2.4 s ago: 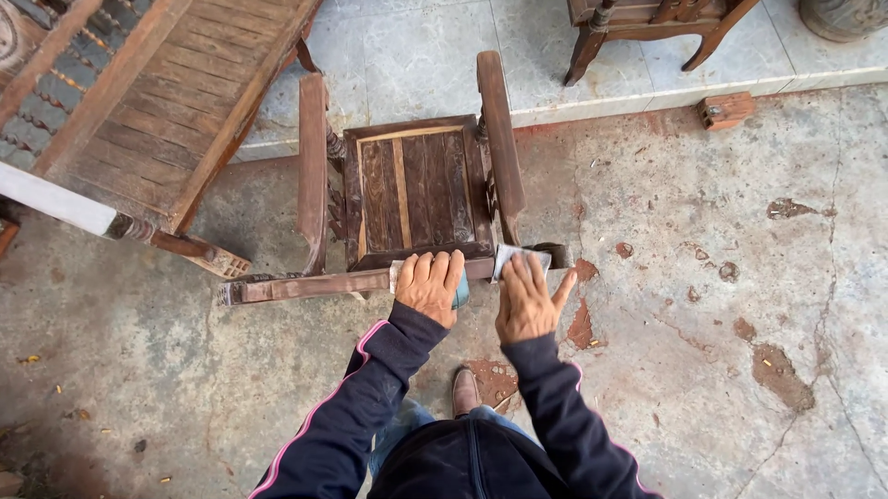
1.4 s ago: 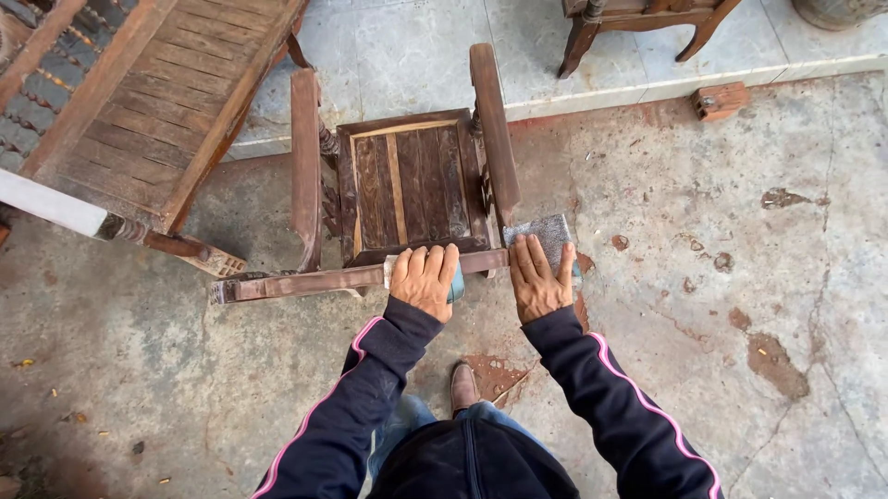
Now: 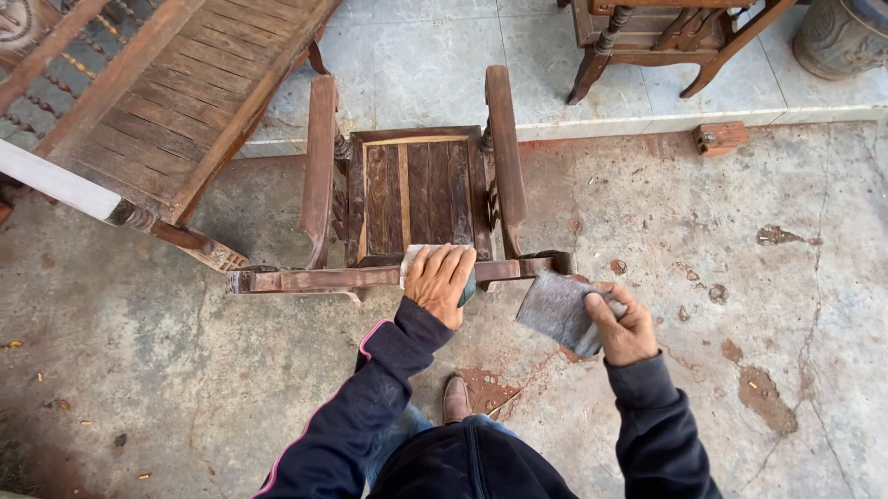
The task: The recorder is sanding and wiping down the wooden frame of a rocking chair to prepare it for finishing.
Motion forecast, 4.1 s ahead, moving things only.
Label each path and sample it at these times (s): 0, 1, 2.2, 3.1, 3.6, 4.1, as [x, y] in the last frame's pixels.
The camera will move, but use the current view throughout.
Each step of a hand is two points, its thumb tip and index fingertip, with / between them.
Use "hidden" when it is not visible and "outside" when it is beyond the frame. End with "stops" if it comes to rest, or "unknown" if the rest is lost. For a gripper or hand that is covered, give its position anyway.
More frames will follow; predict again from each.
grey folded sandpaper sheet: [562, 312] [541, 345] [542, 257] [541, 260] [546, 251] [545, 239]
teal and white sandpaper piece: [465, 283] [479, 329] [471, 262] stops
left hand: [458, 294]/[468, 248] [506, 339]/[508, 325] [454, 269]/[462, 243] [456, 270]/[461, 251] stops
right hand: [590, 299]/[585, 291] [563, 375]/[558, 355] [536, 267]/[542, 270] [533, 265]/[543, 266] [535, 263]/[545, 269] [536, 249]/[547, 252]

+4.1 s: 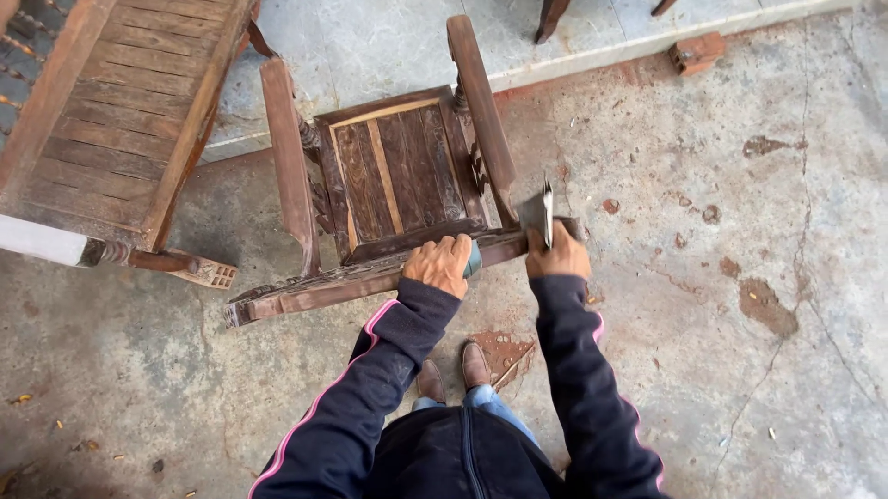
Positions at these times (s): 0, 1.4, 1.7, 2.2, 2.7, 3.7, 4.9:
grey folded sandpaper sheet: [538, 216] [538, 225] [546, 223] [539, 228] [547, 220] [508, 231] [507, 238]
right hand: [531, 229]/[542, 229] [530, 235]/[543, 244] [533, 232]/[545, 239] [530, 241]/[542, 242] [537, 233]/[553, 237] [525, 268]/[520, 239] [513, 267]/[516, 247]

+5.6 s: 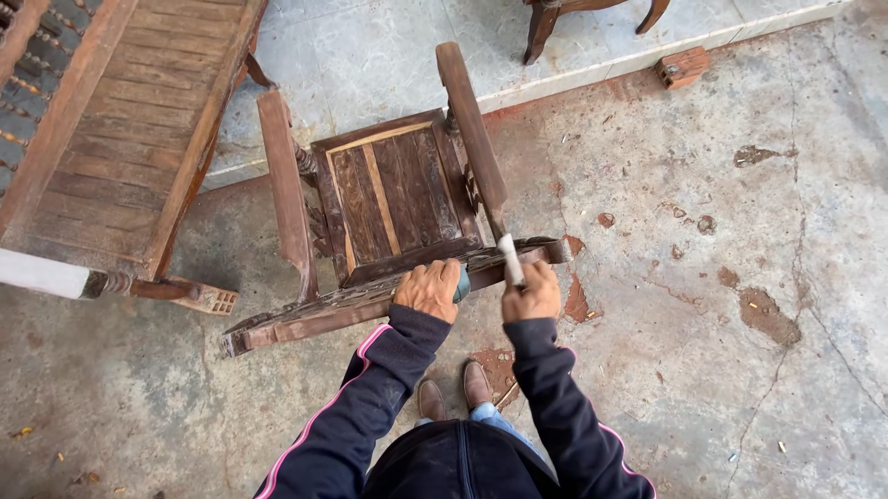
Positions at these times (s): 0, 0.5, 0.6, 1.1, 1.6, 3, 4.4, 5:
grey folded sandpaper sheet: [509, 258] [482, 270] [500, 259] [482, 270] [518, 266] [480, 284] [487, 249] [560, 259]
right hand: [517, 284]/[517, 270] [514, 291]/[511, 267] [513, 288]/[512, 266] [505, 292]/[508, 266] [507, 283]/[515, 265] [505, 291]/[508, 270] [500, 278]/[502, 252] [554, 273]/[559, 264]

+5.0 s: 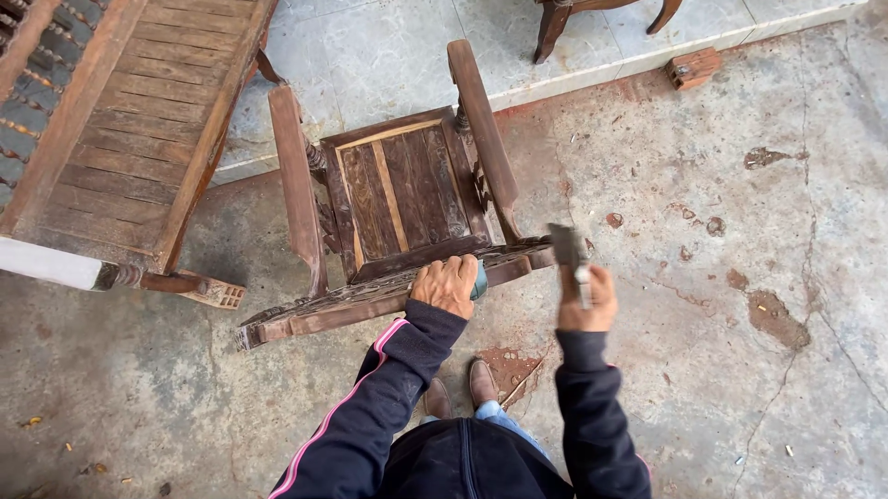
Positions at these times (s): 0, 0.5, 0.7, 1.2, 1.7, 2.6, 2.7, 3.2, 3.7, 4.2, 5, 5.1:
grey folded sandpaper sheet: [570, 258] [497, 278] [524, 259] [534, 288] [526, 242] [533, 250] [525, 267] [524, 261] [536, 249] [530, 263] [528, 240] [534, 256]
right hand: [565, 272]/[570, 263] [512, 292]/[519, 265] [521, 276]/[525, 260] [539, 295]/[540, 283] [546, 274]/[549, 248] [539, 273]/[543, 249] [538, 278]/[544, 255] [540, 282]/[544, 252] [539, 277]/[542, 252] [542, 276]/[545, 252] [550, 268]/[546, 245] [553, 276]/[549, 257]

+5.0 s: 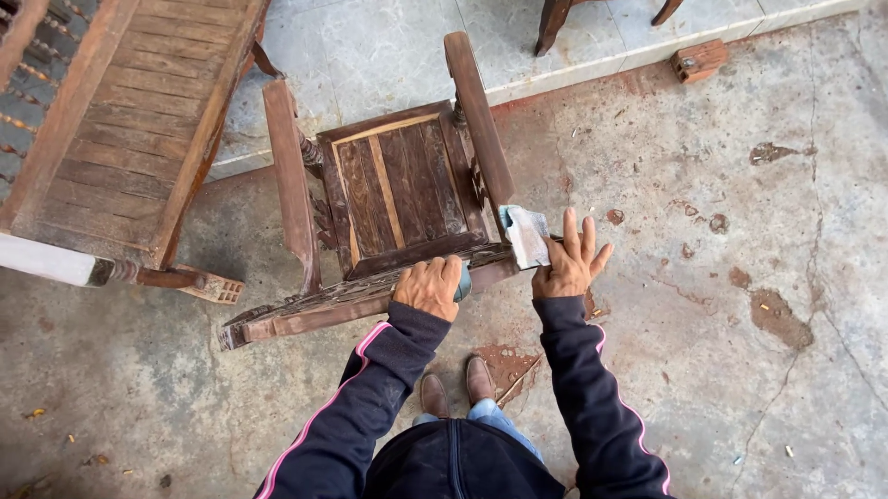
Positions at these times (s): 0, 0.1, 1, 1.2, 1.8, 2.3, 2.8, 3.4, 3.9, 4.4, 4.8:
grey folded sandpaper sheet: [526, 236] [532, 251] [532, 251] [522, 255] [529, 250] [530, 269] [525, 236] [515, 250] [511, 271] [528, 258] [537, 246]
right hand: [548, 263]/[544, 240] [551, 272]/[547, 253] [544, 270]/[545, 248] [537, 278]/[536, 254] [533, 270]/[535, 248] [539, 277]/[542, 254] [549, 273]/[539, 245] [542, 282]/[534, 253] [527, 279]/[522, 255] [531, 268]/[538, 252] [536, 266]/[545, 246]

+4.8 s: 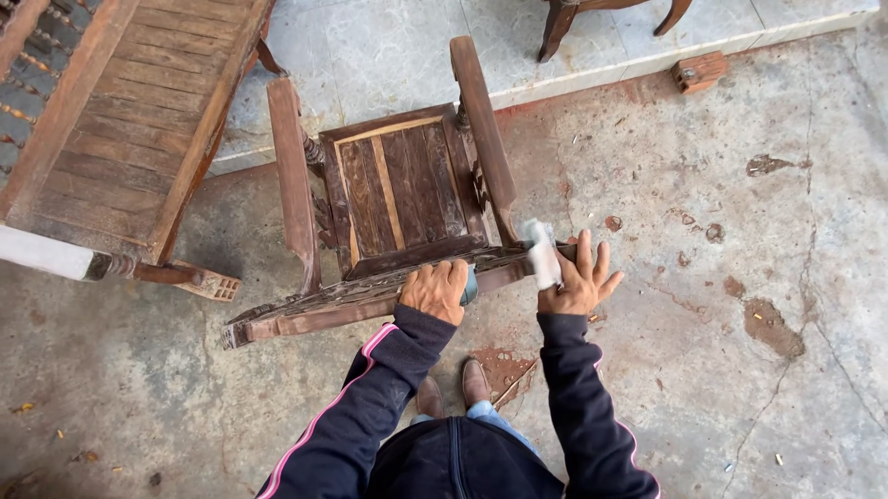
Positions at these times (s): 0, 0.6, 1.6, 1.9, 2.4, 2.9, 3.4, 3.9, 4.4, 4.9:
grey folded sandpaper sheet: [541, 252] [531, 253] [518, 278] [521, 273] [522, 267] [514, 271] [518, 284] [522, 271] [522, 309] [512, 266]
right hand: [539, 272]/[549, 253] [551, 283]/[547, 255] [548, 296]/[534, 258] [552, 298]/[540, 261] [558, 293]/[539, 257] [544, 291]/[528, 257] [543, 305]/[532, 271] [554, 300]/[539, 262] [555, 328]/[537, 293] [547, 288]/[529, 253]

